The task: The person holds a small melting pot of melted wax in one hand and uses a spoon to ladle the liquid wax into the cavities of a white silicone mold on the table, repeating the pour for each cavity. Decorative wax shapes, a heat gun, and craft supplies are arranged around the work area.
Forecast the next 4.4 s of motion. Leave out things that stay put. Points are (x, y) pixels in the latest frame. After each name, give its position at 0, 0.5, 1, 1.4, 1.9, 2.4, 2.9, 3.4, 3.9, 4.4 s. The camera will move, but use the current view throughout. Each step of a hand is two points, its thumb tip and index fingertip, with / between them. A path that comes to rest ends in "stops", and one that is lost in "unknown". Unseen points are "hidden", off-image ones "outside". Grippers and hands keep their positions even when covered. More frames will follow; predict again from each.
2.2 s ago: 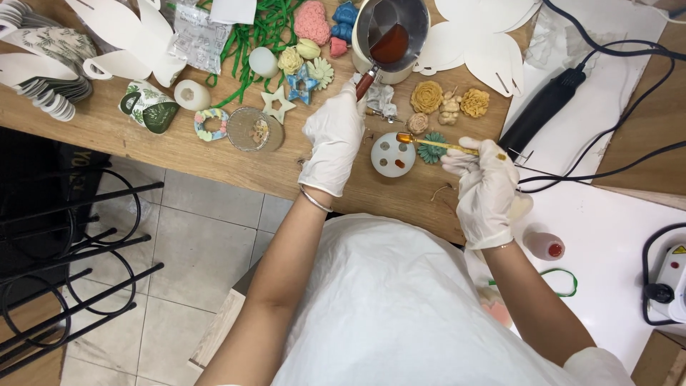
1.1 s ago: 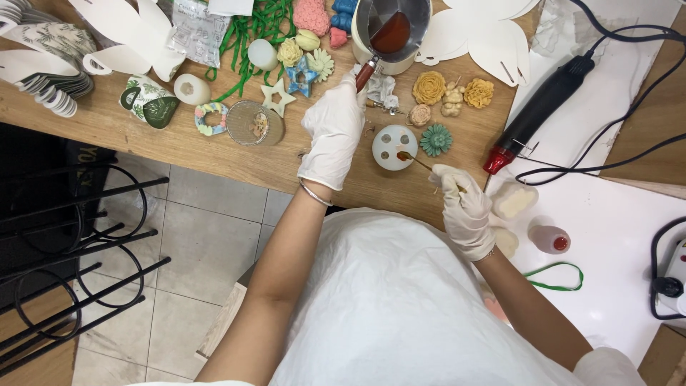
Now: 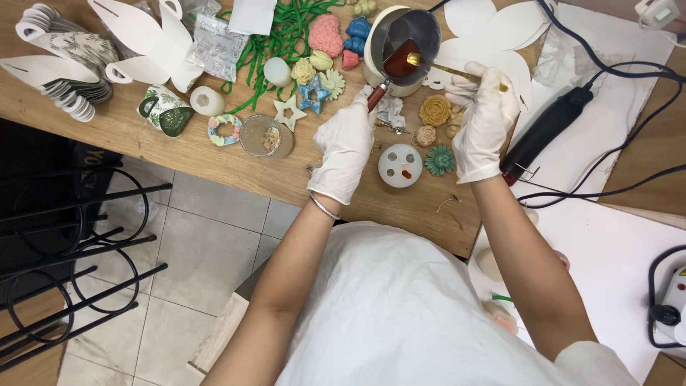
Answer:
long gold spoon: (452, 72) (441, 74) (444, 72) (446, 72) (442, 72) (446, 71) (457, 89) (450, 171) (442, 183) (421, 194)
right hand: (495, 72)/(476, 68) (481, 66)/(460, 68) (491, 67)/(467, 70) (490, 67)/(467, 69) (478, 65)/(457, 66) (494, 68)/(468, 70) (507, 88)/(482, 88) (492, 170)/(472, 169) (476, 183)/(459, 180) (430, 211)/(427, 201)

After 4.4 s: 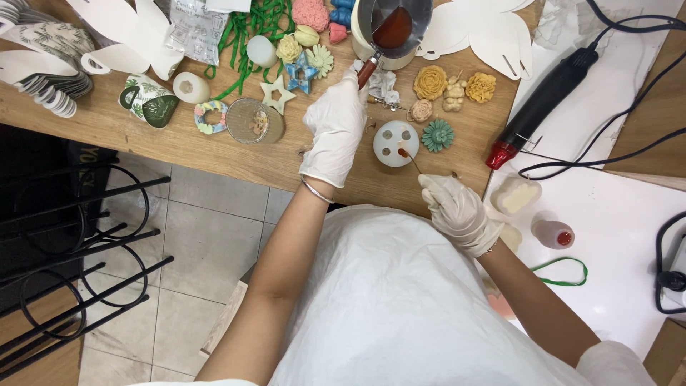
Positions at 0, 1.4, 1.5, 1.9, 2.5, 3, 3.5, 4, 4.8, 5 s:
long gold spoon: (419, 172) (433, 43) (435, 41) (439, 43) (447, 105) (441, 160) (437, 161) (416, 170) (437, 39) (433, 43)
right hand: (429, 188)/(426, 178) (483, 33)/(457, 38) (485, 32)/(459, 37) (489, 33)/(463, 38) (496, 100)/(471, 100) (480, 155)/(463, 155) (467, 163)/(452, 159) (425, 189)/(422, 179) (481, 33)/(457, 34) (476, 36)/(454, 37)

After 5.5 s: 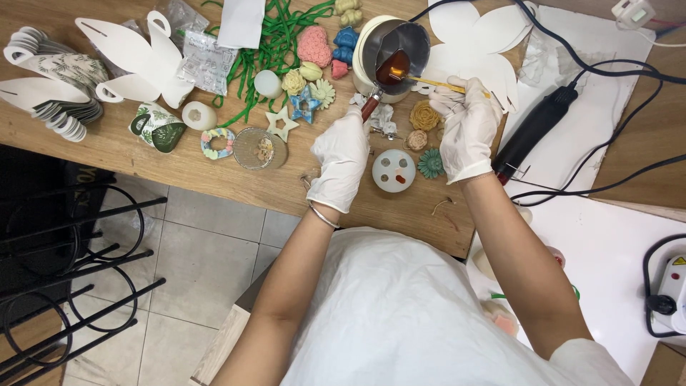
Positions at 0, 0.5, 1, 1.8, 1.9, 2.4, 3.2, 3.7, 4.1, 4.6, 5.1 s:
long gold spoon: (435, 84) (440, 91) (445, 162) (431, 195) (427, 197) (414, 203) (435, 81) (435, 86) (439, 90) (450, 117) (444, 186)
right hand: (478, 78)/(456, 81) (484, 86)/(461, 87) (486, 162)/(464, 160) (456, 199)/(444, 194) (446, 204)/(438, 198) (422, 222)/(418, 210) (473, 78)/(454, 77) (477, 80)/(455, 83) (482, 85)/(459, 87) (493, 114)/(471, 113) (480, 182)/(464, 181)

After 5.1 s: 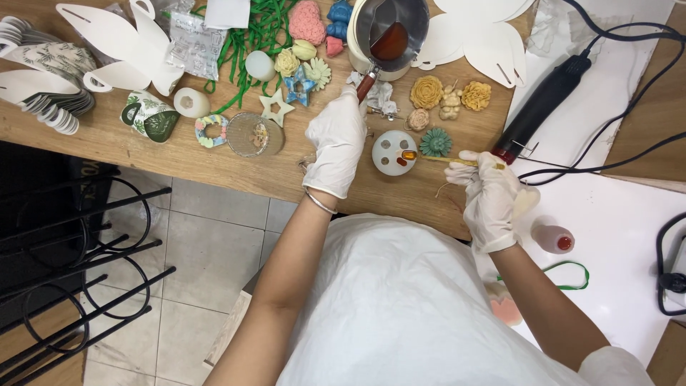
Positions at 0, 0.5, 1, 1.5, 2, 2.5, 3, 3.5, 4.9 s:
small metal melting pot with wooden handle: (391, 33) (392, 34) (390, 32) (394, 27) (399, 30) (408, 37) (412, 45) (410, 41) (388, 22)
long gold spoon: (449, 161) (437, 168) (422, 172) (430, 58) (408, 64) (414, 78) (414, 78) (414, 78) (419, 42)
right hand: (488, 155)/(470, 155) (466, 169)/(454, 165) (441, 191)/(437, 182) (458, 63)/(445, 58) (399, 99)/(414, 75) (419, 120)/(416, 118) (389, 92)/(385, 97) (380, 123)/(439, 85) (439, 63)/(433, 50)

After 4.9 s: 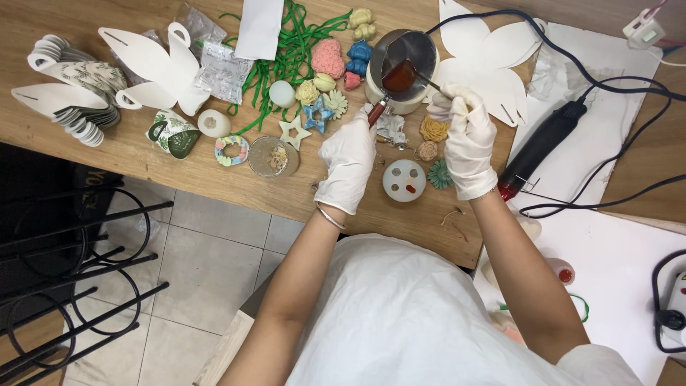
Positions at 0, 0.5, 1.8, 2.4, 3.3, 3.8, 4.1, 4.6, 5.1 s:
long gold spoon: (431, 84) (436, 91) (456, 164) (445, 199) (425, 208) (452, 105) (436, 94) (432, 96) (429, 83)
right hand: (449, 103)/(444, 91) (474, 93)/(457, 87) (503, 168)/(483, 161) (486, 204)/(467, 200) (440, 233)/(430, 218) (496, 115)/(480, 106) (473, 99)/(457, 91) (472, 99)/(455, 94) (454, 104)/(445, 93)

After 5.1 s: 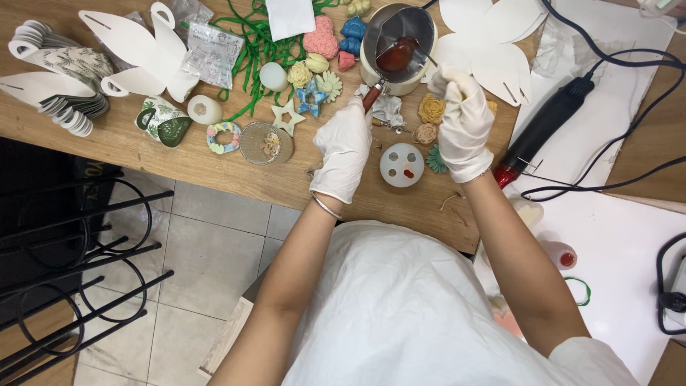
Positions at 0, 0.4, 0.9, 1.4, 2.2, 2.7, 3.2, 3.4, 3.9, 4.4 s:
long gold spoon: (430, 60) (432, 68) (433, 74) (450, 94) (449, 181) (433, 188) (449, 166) (463, 96) (434, 69) (429, 74)
right hand: (457, 82)/(447, 70) (463, 76)/(449, 68) (476, 76)/(459, 70) (496, 98)/(477, 90) (491, 182)/(472, 179) (455, 202)/(449, 191) (476, 183)/(467, 172) (511, 101)/(491, 95) (476, 72)/(458, 65) (476, 73)/(456, 70)

